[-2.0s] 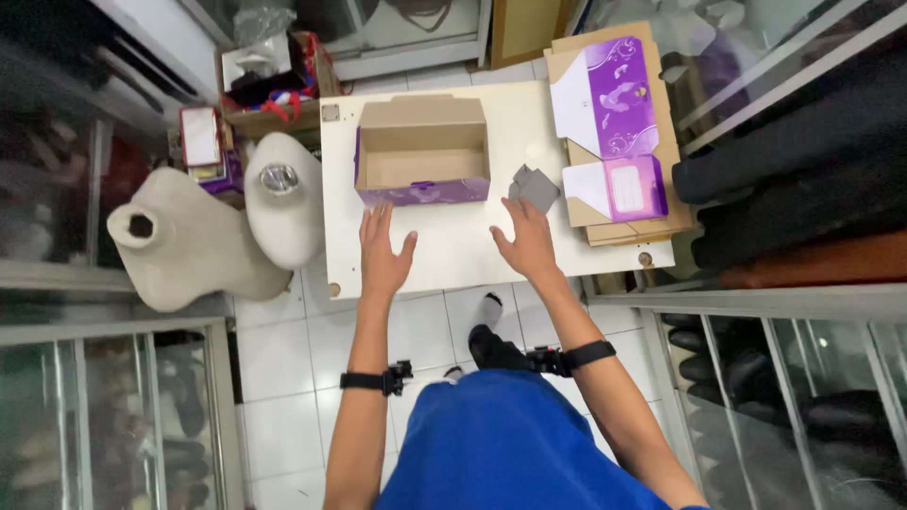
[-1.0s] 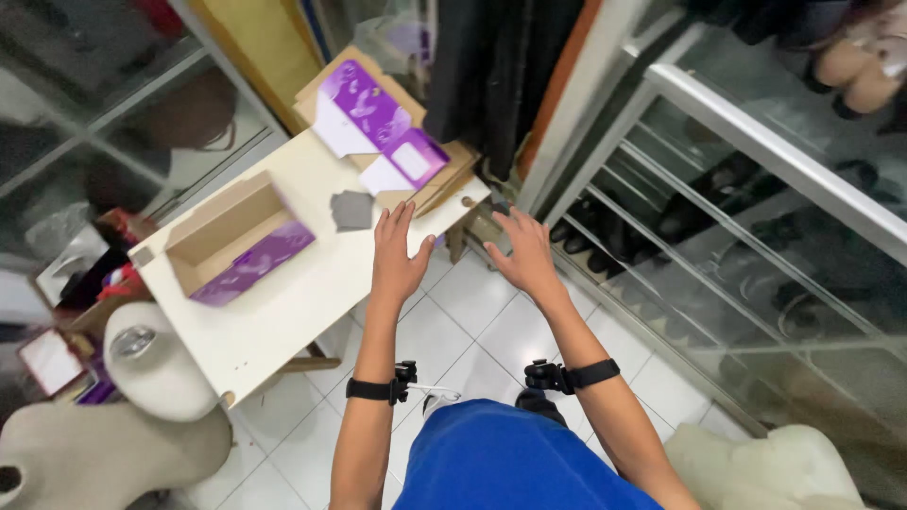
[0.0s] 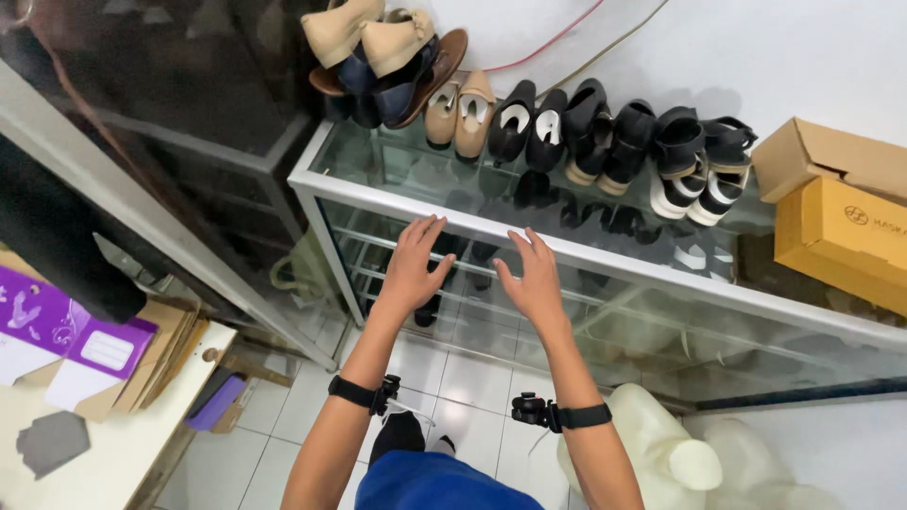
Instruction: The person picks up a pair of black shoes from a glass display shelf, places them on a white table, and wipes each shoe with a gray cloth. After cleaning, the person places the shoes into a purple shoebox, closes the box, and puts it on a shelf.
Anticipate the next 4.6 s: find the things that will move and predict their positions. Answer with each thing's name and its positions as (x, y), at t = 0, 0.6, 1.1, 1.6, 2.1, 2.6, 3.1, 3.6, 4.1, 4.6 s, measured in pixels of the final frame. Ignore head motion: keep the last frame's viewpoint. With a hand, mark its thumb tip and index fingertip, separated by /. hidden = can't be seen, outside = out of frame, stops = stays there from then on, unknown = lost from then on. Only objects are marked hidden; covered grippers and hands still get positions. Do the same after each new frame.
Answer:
black leather shoe: (512, 120) (512, 120) (530, 138) (533, 118) (536, 123) (531, 115) (498, 128) (426, 177) (307, 256) (147, 389)
black leather shoe: (547, 130) (547, 130) (562, 138) (565, 120) (567, 123) (568, 114) (540, 126) (473, 176) (350, 258) (182, 378)
left hand: (452, 257)/(441, 216) (505, 208)/(503, 166) (532, 193)/(532, 167) (535, 190)/(531, 161) (539, 188)/(534, 159) (542, 185)/(529, 158) (509, 207)/(494, 182) (448, 260)/(430, 237) (351, 334)/(325, 311) (233, 447)/(194, 432)
right hand: (497, 263)/(511, 230) (531, 212)/(551, 177) (552, 189)/(569, 176) (550, 180)/(569, 171) (552, 178)/(574, 173) (552, 167)/(574, 167) (524, 190)/(545, 184) (462, 244)/(481, 237) (358, 316)/(379, 298) (232, 426)/(256, 392)

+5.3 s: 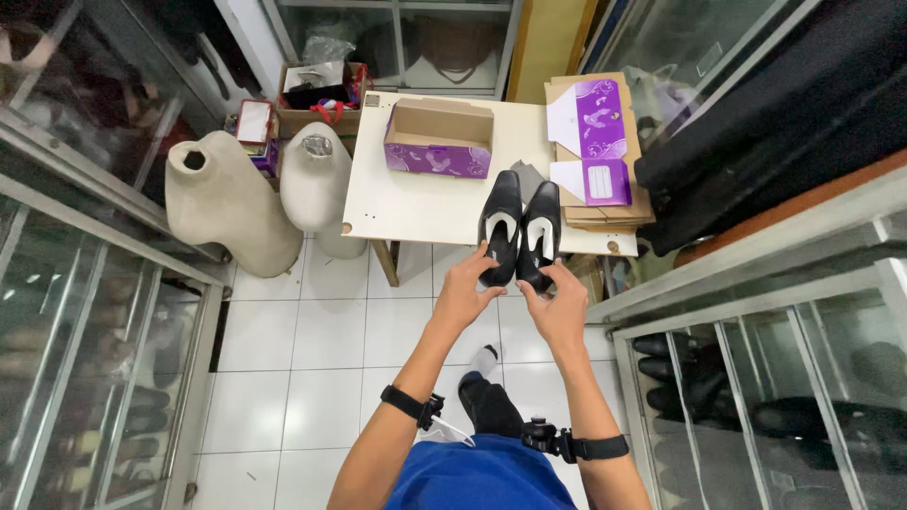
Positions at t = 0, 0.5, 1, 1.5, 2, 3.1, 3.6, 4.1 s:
black leather shoe: (500, 227) (505, 175) (483, 159) (473, 154) (470, 159) (458, 159) stops
black leather shoe: (540, 235) (540, 165) (513, 142) (501, 145) (502, 150) (482, 176) (474, 179) (468, 176)
gray cloth: (527, 178) (527, 178) (527, 178) (527, 178) (530, 179) (517, 213) (509, 223) (512, 209)
open purple shoebox: (439, 140) (439, 140) (423, 118) (408, 123) (389, 124) stops
left hand: (508, 293)/(494, 264) (515, 218)/(507, 197) (496, 189)/(488, 172) (480, 191)/(476, 178) (506, 196)/(505, 188) (455, 194)/(457, 179) (450, 199)/(449, 191) (447, 200)/(440, 167)
right hand: (520, 282)/(539, 275) (526, 203)/(541, 197) (505, 176)/(517, 167) (496, 191)/(500, 184) (513, 214)/(516, 181) (515, 217)/(526, 207) (512, 231)/(517, 217) (516, 216)/(517, 203)

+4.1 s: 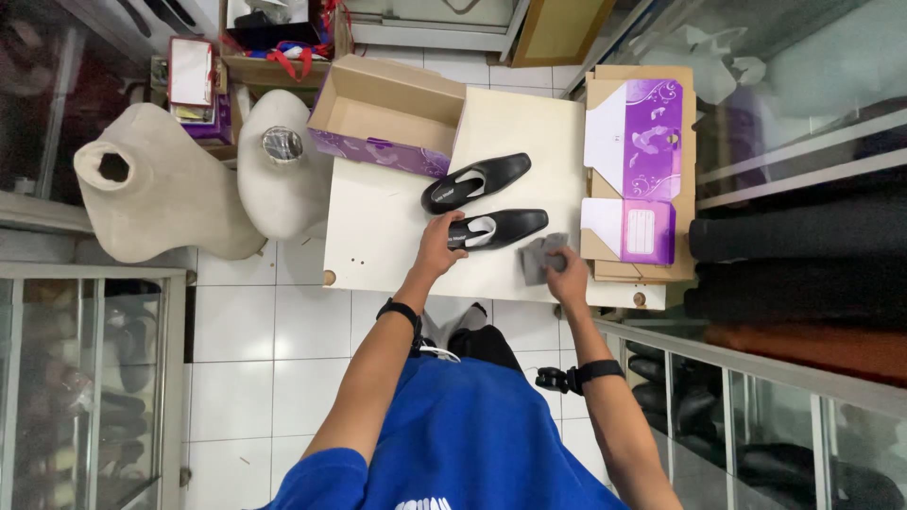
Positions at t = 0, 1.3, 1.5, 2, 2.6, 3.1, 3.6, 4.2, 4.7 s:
gray cloth: (541, 258) (523, 212) (526, 215) (526, 217) (535, 212) (513, 215) (536, 212) (511, 220) (526, 207)
right hand: (546, 269)/(549, 254) (492, 227)/(499, 209) (495, 232)/(504, 210) (493, 240)/(506, 212) (513, 232)/(515, 213) (498, 234)/(499, 212) (513, 220)/(525, 203) (490, 257)/(501, 219) (499, 227)/(502, 205)

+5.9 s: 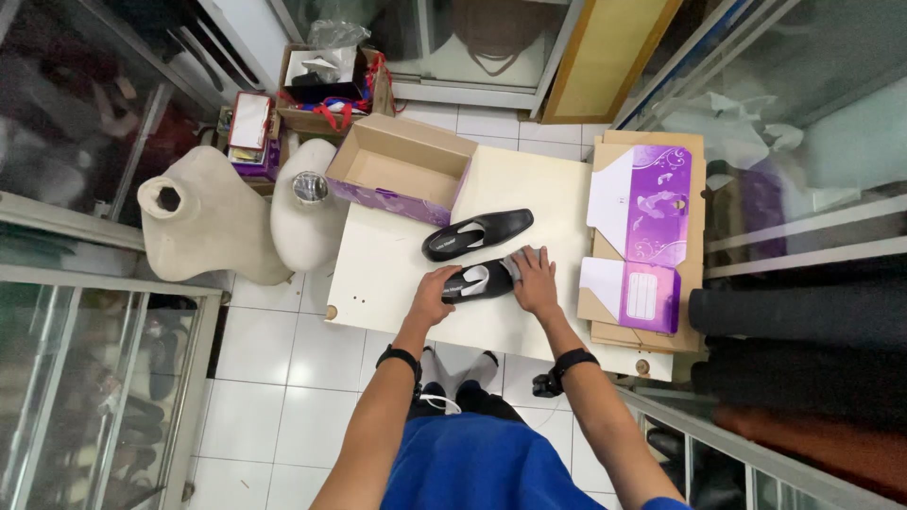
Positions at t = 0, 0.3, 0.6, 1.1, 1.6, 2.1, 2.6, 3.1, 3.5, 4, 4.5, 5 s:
black leather shoe: (490, 278) (488, 279) (491, 278) (490, 281) (490, 283) (501, 285) (502, 287) (507, 279) (497, 259) (501, 258) (514, 255) (512, 253)
gray cloth: (519, 262) (494, 267) (534, 258) (521, 263) (523, 261) (512, 271) (516, 275) (520, 274) (525, 267) (528, 256) (539, 253) (527, 234)
left hand: (453, 312)/(459, 267) (452, 315)/(458, 269) (453, 315)/(461, 269) (455, 315)/(461, 270) (450, 316)/(458, 268) (474, 309)/(475, 270) (486, 284)/(457, 255) (497, 289)/(467, 255) (513, 284)/(490, 235) (506, 284)/(492, 233) (522, 281)/(513, 228) (529, 265)/(525, 226)
right hand: (519, 282)/(513, 253) (492, 286)/(482, 258) (528, 281)/(528, 248) (510, 288)/(506, 260) (507, 280)/(507, 257) (510, 275)/(512, 258) (515, 286)/(514, 266) (519, 288)/(516, 267) (515, 272)/(513, 249) (524, 260)/(520, 243) (535, 253)/(531, 240) (518, 245)/(521, 219)

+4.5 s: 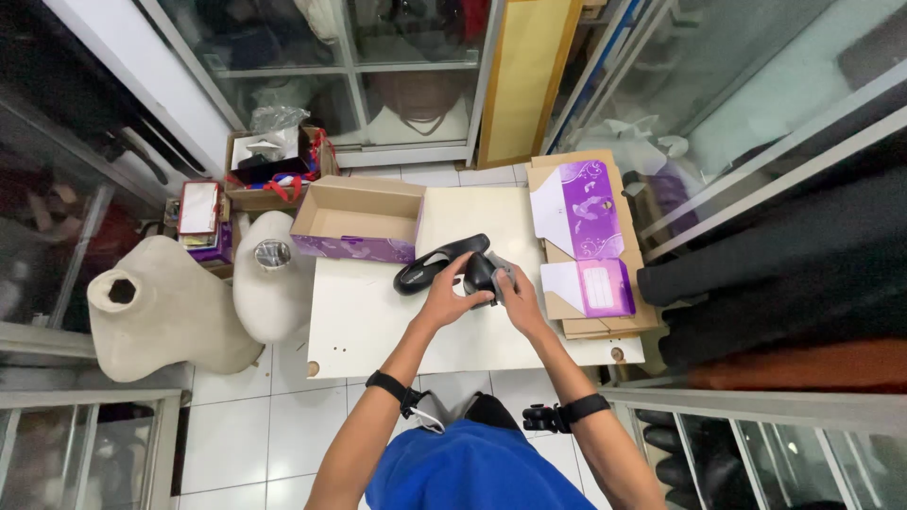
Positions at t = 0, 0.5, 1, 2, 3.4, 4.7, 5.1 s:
black leather shoe: (480, 276) (479, 275) (483, 272) (487, 283) (456, 319) (489, 275) (496, 271)
gray cloth: (503, 273) (488, 255) (492, 251) (514, 266) (486, 297) (501, 279) (509, 273)
left hand: (492, 298)/(475, 253) (496, 283)/(486, 250) (502, 277)/(491, 246) (490, 305)/(481, 277) (432, 343)/(426, 316) (492, 285)/(484, 238) (497, 282)/(476, 232)
right hand: (500, 273)/(494, 264) (482, 265)/(481, 242) (482, 256)/(486, 238) (488, 281)/(503, 259) (479, 312)/(480, 288) (504, 267)/(500, 261) (509, 262)/(499, 253)

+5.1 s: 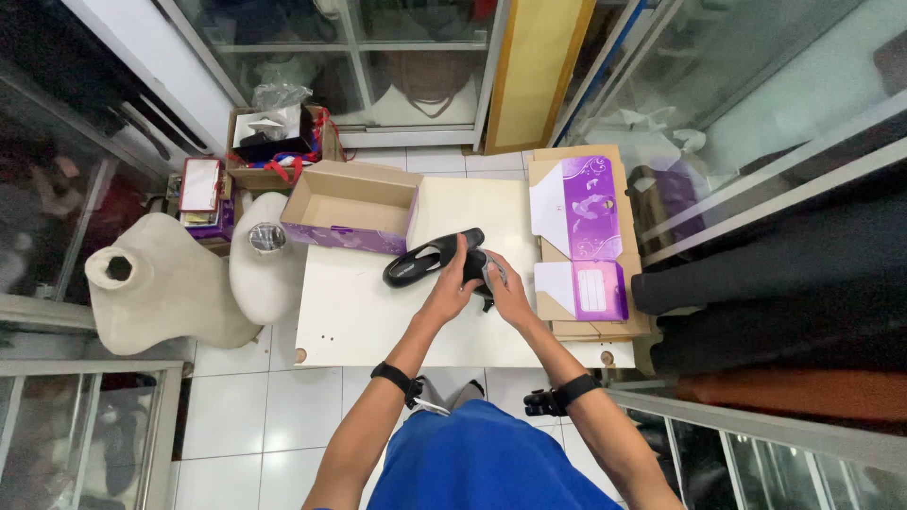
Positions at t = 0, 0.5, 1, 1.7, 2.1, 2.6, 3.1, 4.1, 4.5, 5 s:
black leather shoe: (478, 272) (488, 270) (468, 274) (474, 284) (470, 291) (483, 290) (480, 292) (472, 293) (463, 298) (444, 299)
gray cloth: (492, 275) (505, 261) (491, 278) (512, 266) (463, 291) (457, 282) (466, 297) (443, 290) (448, 298) (489, 296)
left hand: (479, 283)/(458, 231) (486, 271)/(479, 229) (470, 276)/(444, 247) (463, 293)/(455, 264) (453, 303)/(450, 272) (455, 302)/(445, 263) (450, 284)/(442, 269) (430, 287)/(426, 278) (417, 290)/(414, 285) (396, 293)/(393, 295)
right hand: (491, 263)/(483, 253) (494, 258)/(490, 243) (488, 282)/(484, 263) (532, 244)/(513, 224) (456, 302)/(462, 270) (454, 288)/(449, 264) (464, 314)/(460, 280) (454, 304)/(443, 280) (456, 326)/(439, 299) (482, 307)/(490, 286)

